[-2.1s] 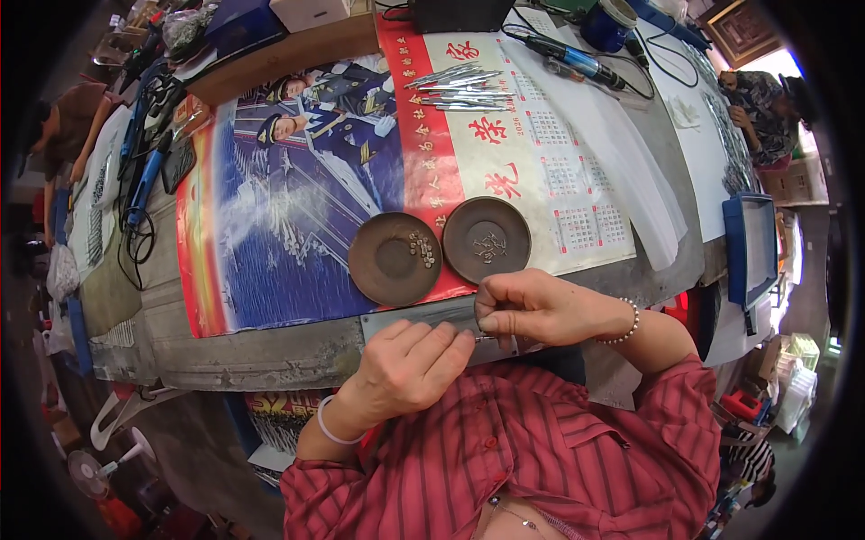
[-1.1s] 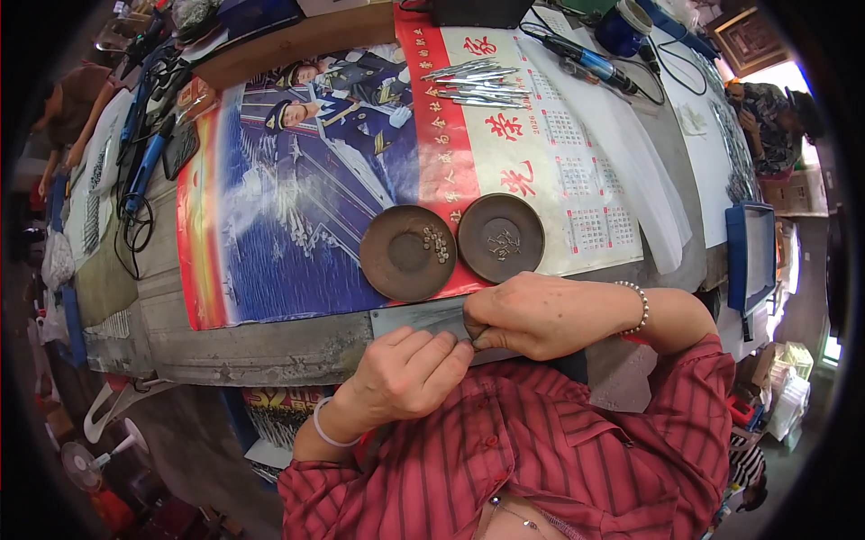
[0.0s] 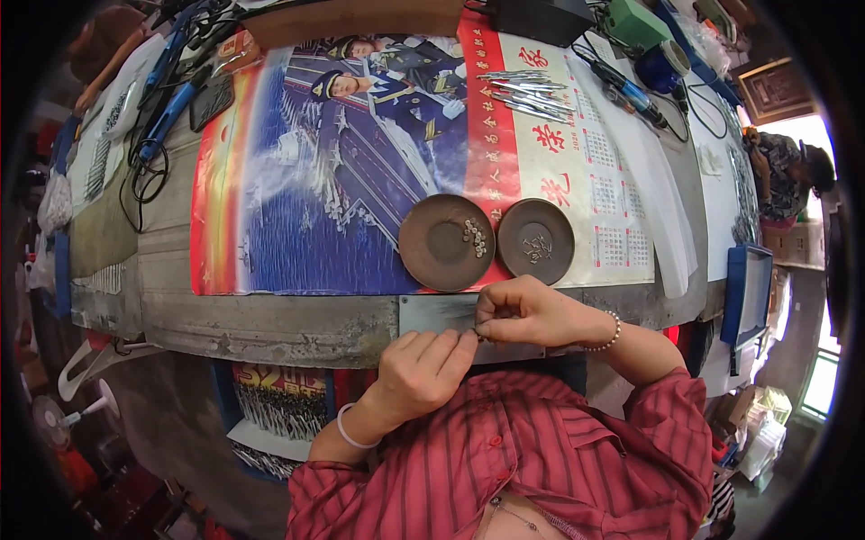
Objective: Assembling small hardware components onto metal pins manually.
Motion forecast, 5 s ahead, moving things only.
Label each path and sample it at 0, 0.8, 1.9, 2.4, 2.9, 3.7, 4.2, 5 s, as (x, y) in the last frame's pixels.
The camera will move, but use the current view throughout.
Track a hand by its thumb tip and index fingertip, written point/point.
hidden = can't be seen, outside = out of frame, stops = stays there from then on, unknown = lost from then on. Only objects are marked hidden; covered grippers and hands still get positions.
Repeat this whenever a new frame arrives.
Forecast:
small metal pin with fittings: (476, 332) (444, 316) (418, 312) (421, 308) (427, 300) (476, 311) (495, 329) (485, 325)
left hand: (460, 352)/(466, 334) (437, 327)/(443, 310) (416, 321)/(419, 305) (420, 316)/(422, 300) (423, 305)/(427, 292) (470, 322)/(478, 298) (489, 342)/(498, 316) (484, 340)/(485, 317)
right hand: (486, 336)/(487, 328) (491, 278)/(494, 259) (475, 285)/(468, 259) (465, 297)/(457, 265) (484, 298)/(474, 280) (487, 330)/(491, 317) (504, 328)/(510, 313) (488, 323)/(498, 318)

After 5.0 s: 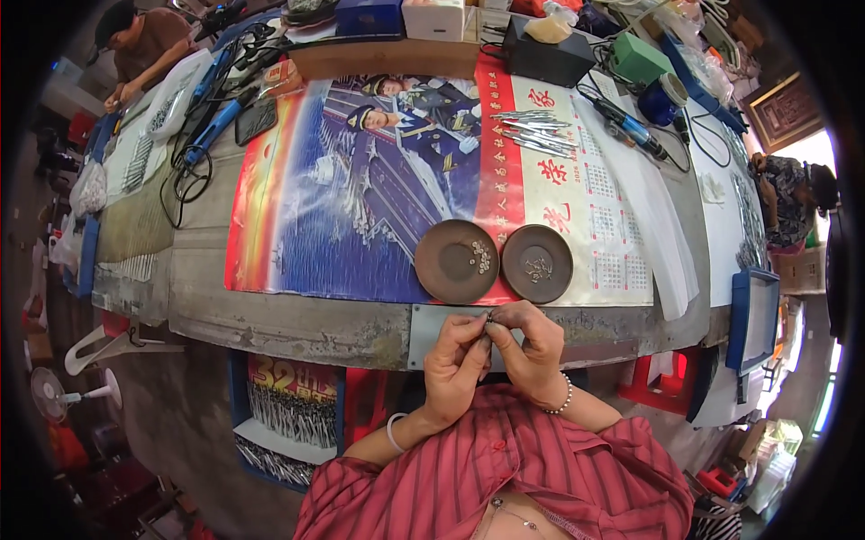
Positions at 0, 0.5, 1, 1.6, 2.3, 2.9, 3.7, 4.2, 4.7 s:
small metal pin with fittings: (485, 331) (493, 330) (475, 348) (504, 338) (506, 326) (490, 345) (484, 353) (483, 361) (476, 388)
left hand: (485, 346)/(486, 323) (486, 347)/(491, 327) (490, 352)/(488, 337) (493, 345)/(507, 331) (499, 339)/(513, 323) (485, 363)/(491, 336) (476, 366)/(476, 344) (479, 377)/(477, 348) (471, 407)/(472, 377)
right hand: (488, 328)/(497, 323) (480, 340)/(489, 343) (483, 328)/(524, 281) (574, 327)/(586, 315) (539, 365)/(547, 357) (489, 353)/(502, 342) (482, 356)/(491, 351) (494, 356)/(492, 355) (480, 386)/(482, 384)

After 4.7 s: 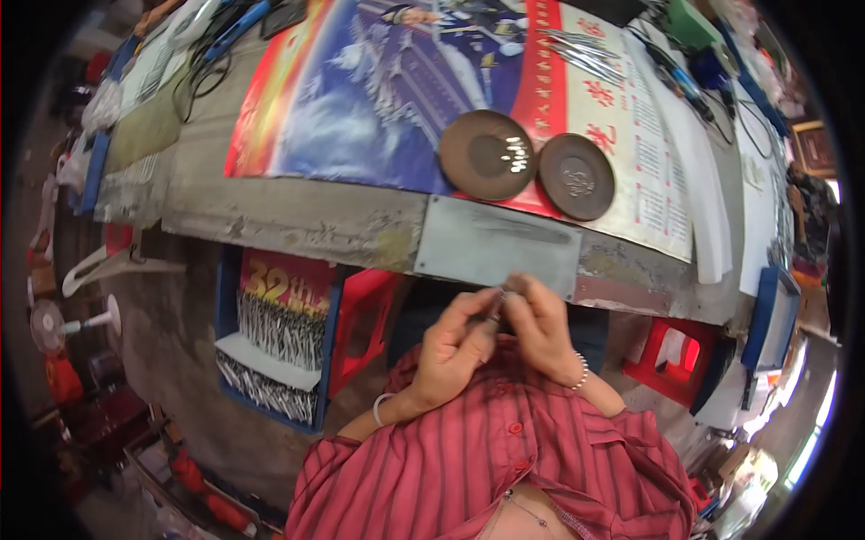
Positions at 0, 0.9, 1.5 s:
small metal pin with fittings: (496, 305) (451, 319) (446, 313)
left hand: (486, 329)/(493, 290) (442, 306)/(451, 302) (444, 319)/(450, 312)
right hand: (502, 304)/(504, 301) (492, 326)/(503, 320) (460, 328)/(461, 319)

